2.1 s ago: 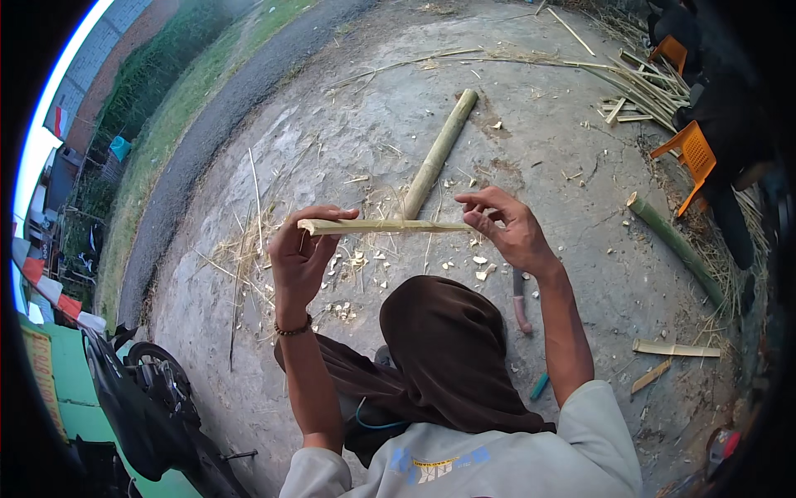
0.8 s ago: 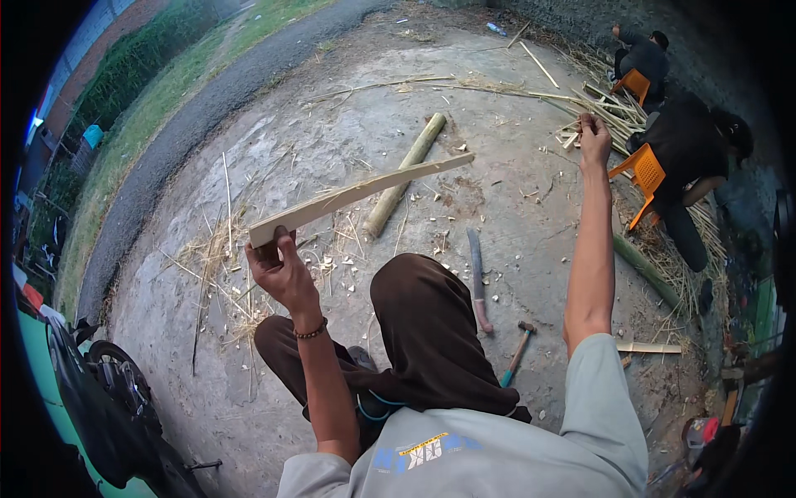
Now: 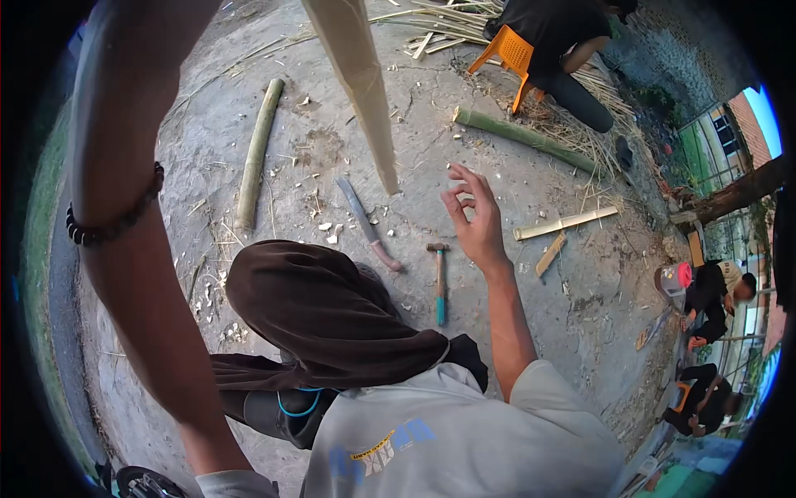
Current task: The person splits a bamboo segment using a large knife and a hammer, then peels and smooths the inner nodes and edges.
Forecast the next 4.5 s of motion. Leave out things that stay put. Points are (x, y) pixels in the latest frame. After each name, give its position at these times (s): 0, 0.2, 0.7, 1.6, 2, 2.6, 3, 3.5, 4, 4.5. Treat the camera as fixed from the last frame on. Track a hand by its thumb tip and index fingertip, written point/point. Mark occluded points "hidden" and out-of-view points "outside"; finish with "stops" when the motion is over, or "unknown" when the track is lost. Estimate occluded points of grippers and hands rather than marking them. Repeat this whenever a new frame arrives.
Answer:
narrow bamboo slat: (358, 75) (463, 90) (594, 204) (561, 213) stops
half-round bamboo segment: (256, 152) (256, 152) (256, 152) (256, 152) (245, 154) (243, 157) (248, 145) (257, 153) (260, 153) (273, 168)
right hand: (436, 196)/(440, 169) (480, 184)/(490, 167) (608, 189)/(606, 191) (386, 274)/(387, 267) (411, 258)/(418, 256) (434, 286)/(445, 288) (417, 263)/(427, 267) (334, 202)/(339, 207) (334, 244)/(340, 248) (289, 185)/(293, 176)

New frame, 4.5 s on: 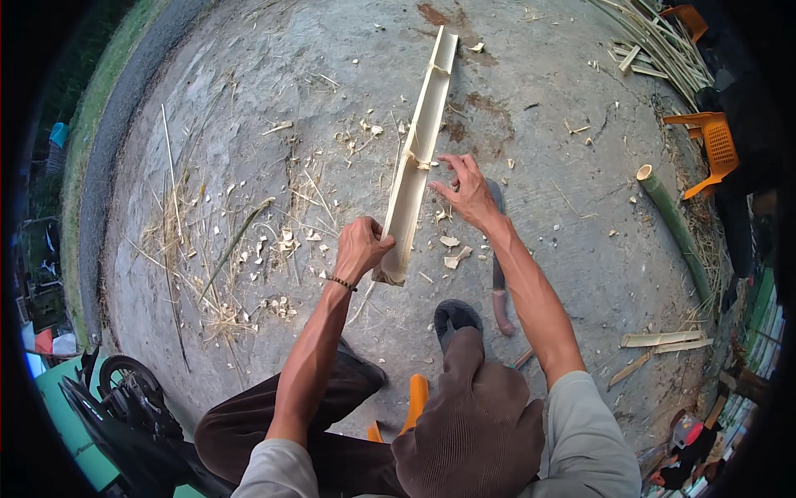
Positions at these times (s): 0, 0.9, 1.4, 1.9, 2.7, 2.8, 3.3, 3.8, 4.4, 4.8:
half-round bamboo segment: (422, 143) (430, 184) (415, 186) (408, 190) (395, 208) (397, 207) (304, 170) (178, 156) (288, 102) (315, 133)
hammer with teal grip: (524, 360) (524, 360) (524, 360) (524, 360) (524, 360) (524, 360) (524, 360) (526, 342) (536, 316) (532, 308)
left hand: (388, 237)/(373, 234) (418, 298)/(404, 294) (401, 298)/(387, 295) (386, 293)/(374, 292) (395, 200)/(380, 196) (394, 198)/(379, 196) (269, 115)/(261, 113) (209, 165)/(193, 148) (307, 168)/(295, 158) (319, 183)/(309, 173)
right hand: (436, 179)/(444, 166) (429, 181)/(431, 186) (422, 217)/(426, 208) (432, 224)/(429, 218) (433, 273)/(435, 272) (430, 270)/(432, 269) (512, 286)/(527, 279) (525, 328)/(533, 333) (527, 305)/(522, 306) (516, 290)/(520, 287)

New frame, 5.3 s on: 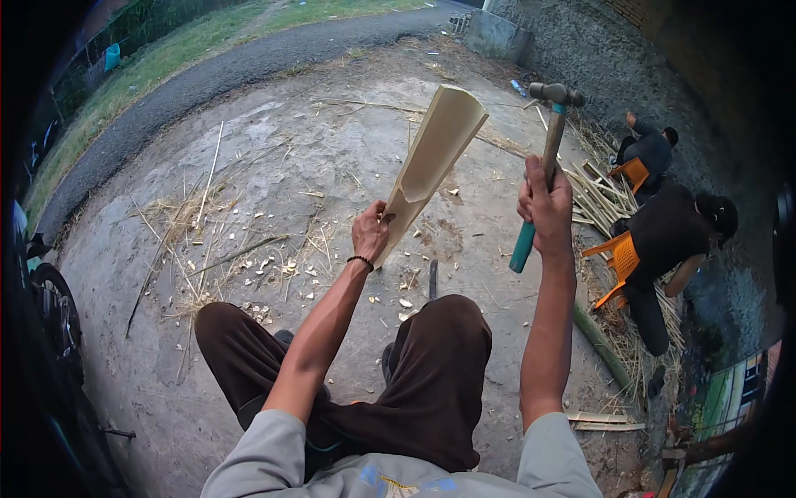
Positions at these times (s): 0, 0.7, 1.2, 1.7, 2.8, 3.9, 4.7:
half-round bamboo segment: (423, 174) (401, 170) hidden hidden (394, 173) (411, 125) (351, 119)
large machete knife: (433, 284) (433, 284) (434, 312) (409, 278) (228, 157) (315, 128) (314, 98)
hammer with teal grip: (545, 172) (477, 146) hidden hidden (453, 91) (448, 95) (461, 82)
left hand: (391, 212)/(387, 205) (383, 225)/(368, 225) (448, 354)/(433, 339) (393, 292)/(385, 291) (275, 212)/(278, 151) (354, 225)/(335, 163) (346, 195)/(339, 136)
right hand: (532, 155)/(529, 168) (436, 52)/(444, 69) unknown

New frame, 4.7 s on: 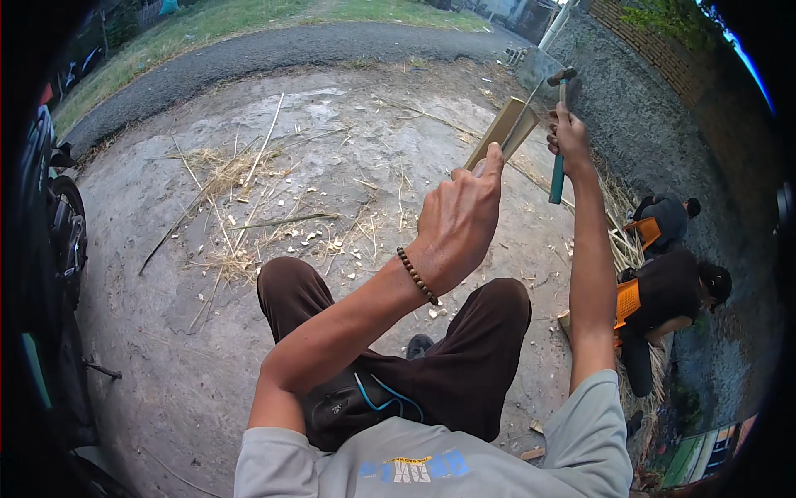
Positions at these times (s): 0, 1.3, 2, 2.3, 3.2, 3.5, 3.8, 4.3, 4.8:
half-round bamboo segment: (500, 137) (512, 172) (490, 118) (486, 144) (474, 146) (496, 155) (495, 154) (485, 149) (475, 158)
large machete knife: (516, 122) (570, 118) (483, 69) (487, 115) (483, 121) (517, 134) (507, 130) (495, 122) (476, 131)
hammer with teal grip: (561, 132) (632, 117) (554, 172) (538, 307) (623, 61) (583, 126) (591, 152) (579, 160) (587, 128)
left hand: (482, 188)/(485, 144) (489, 159)/(491, 127) (413, 91)/(389, 90) (420, 175)/(399, 181) (412, 199)/(394, 211) (435, 201)/(415, 215) (428, 198)/(409, 213) (410, 187)/(391, 205) (386, 197)/(364, 216)
right hand: (556, 99)/(553, 112) (620, 75)/(606, 85) (553, 172)/(543, 173) (528, 293)/(528, 302) (621, 59)/(624, 85) (579, 119)/(589, 145) (604, 146)/(605, 177) (588, 149)/(586, 183) (589, 123)/(586, 163)

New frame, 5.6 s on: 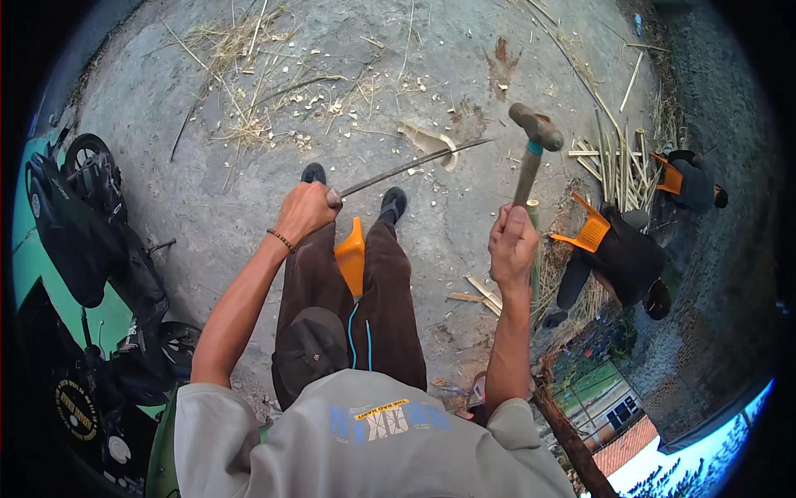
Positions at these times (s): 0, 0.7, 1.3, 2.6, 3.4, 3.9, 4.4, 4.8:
half-round bamboo segment: (430, 143) (438, 149) (431, 131) (440, 134) (429, 135) (419, 132) (429, 120) (441, 121)
large machete knife: (400, 168) (407, 171) (398, 151) (403, 154) (386, 155) (379, 149) (389, 142) (408, 156)
hammer with teal grip: (522, 193) (515, 190) (625, 243) (513, 194) (466, 181) (491, 189) (482, 195) (472, 186)
left hand: (335, 197)/(323, 202) (340, 199)/(328, 202) (329, 187)/(320, 190) (333, 184)/(321, 188) (330, 179)/(317, 183) (322, 180)/(309, 183) (336, 171)/(322, 180) (373, 185)/(359, 193)
right hand: (512, 219)/(496, 237) (515, 201)/(500, 218) (602, 262)/(562, 236) (497, 199)/(486, 210) (477, 196)/(473, 211) (481, 202)/(466, 215) (483, 212)/(476, 220) (467, 197)/(465, 201)

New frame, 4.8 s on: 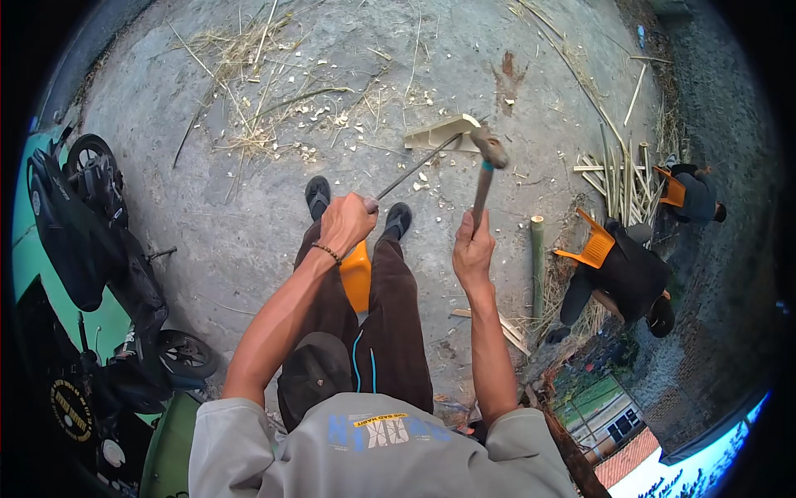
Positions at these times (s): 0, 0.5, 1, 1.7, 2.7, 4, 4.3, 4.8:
half-round bamboo segment: (445, 134) (446, 134) (445, 133) (447, 126) (453, 138) (453, 123) stops
hammer with teal grip: (479, 203) (623, 258) (512, 190) (596, 246) (601, 245) (463, 188) (503, 181) (467, 185)
left hand: (375, 202)/(361, 209) (377, 206)/(364, 213) (377, 206)/(364, 216) (378, 198)/(366, 206) (384, 211)/(370, 220) (380, 195)/(368, 204) (383, 194)/(371, 204) (395, 198)/(386, 207)
right hand: (474, 215)/(471, 219) (577, 266)/(553, 224) (490, 221)/(479, 229) (532, 246)/(507, 239) (546, 240)/(522, 234) (463, 204)/(460, 210) (497, 203)/(480, 217) (463, 190)/(458, 209)

